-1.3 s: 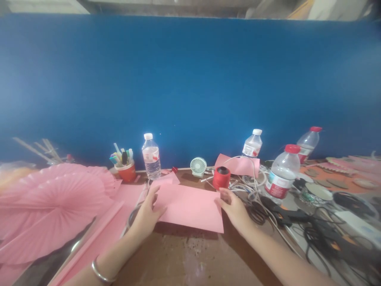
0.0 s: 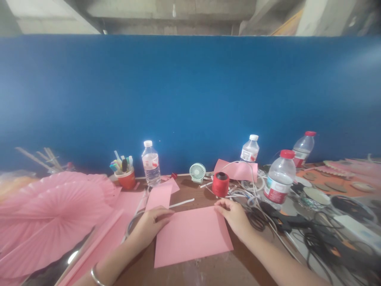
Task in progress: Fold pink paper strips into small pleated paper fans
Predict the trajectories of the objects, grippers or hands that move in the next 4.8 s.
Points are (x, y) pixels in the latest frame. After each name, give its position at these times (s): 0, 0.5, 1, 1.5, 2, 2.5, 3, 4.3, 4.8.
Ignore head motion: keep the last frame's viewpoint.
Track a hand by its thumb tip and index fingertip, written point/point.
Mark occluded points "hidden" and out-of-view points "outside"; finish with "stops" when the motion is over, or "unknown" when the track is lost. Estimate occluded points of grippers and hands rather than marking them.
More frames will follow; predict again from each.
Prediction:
large pink paper sheet: (193, 235) (193, 235) (192, 235) (192, 235) (190, 227) (187, 236) (189, 236) (190, 235) (191, 242)
left hand: (170, 217)/(175, 215) (169, 217)/(175, 215) (169, 217)/(175, 216) (170, 217)/(174, 217) (164, 213)/(171, 211) (168, 263)/(171, 270) (178, 252)/(183, 244) (181, 256)/(184, 223) (176, 240)/(180, 216)
right hand: (217, 207)/(216, 208) (216, 207)/(215, 205) (216, 206)/(215, 206) (216, 207)/(214, 206) (219, 204)/(217, 206) (219, 252)/(221, 253) (201, 233)/(192, 227) (197, 234)/(210, 207) (206, 241)/(205, 210)

